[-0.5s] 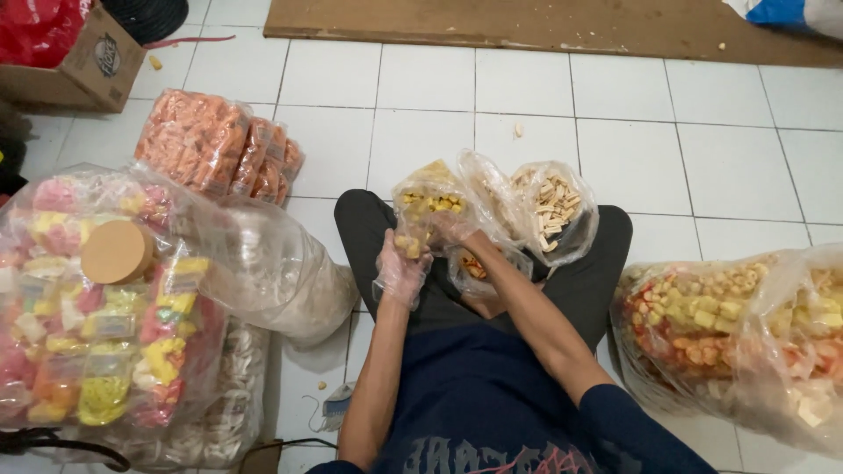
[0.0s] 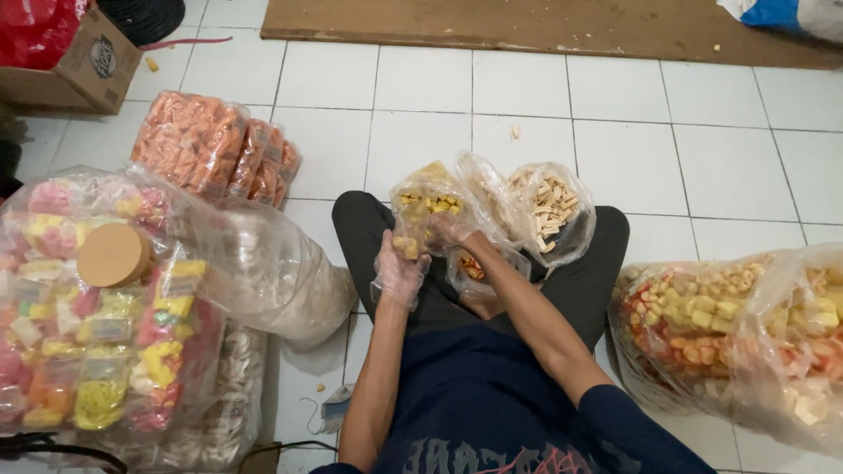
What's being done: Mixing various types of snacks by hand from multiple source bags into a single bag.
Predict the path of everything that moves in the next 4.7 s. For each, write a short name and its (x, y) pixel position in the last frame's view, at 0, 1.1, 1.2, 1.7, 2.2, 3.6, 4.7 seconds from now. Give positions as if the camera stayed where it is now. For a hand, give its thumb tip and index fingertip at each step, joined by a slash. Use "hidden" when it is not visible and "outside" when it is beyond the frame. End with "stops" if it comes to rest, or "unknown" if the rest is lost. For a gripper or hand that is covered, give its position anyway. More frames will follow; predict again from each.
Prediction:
left hand: (385, 226)/(403, 234) (393, 229)/(409, 235) (395, 229)/(411, 236) (394, 228)/(412, 234) (393, 225)/(414, 232) (404, 217)/(429, 217) (394, 218)/(419, 222)
right hand: (427, 248)/(431, 231) (444, 206)/(448, 185) (441, 201)/(446, 177) (443, 205)/(440, 185) (443, 212)/(426, 188) (447, 239)/(456, 246) (437, 240)/(450, 244)

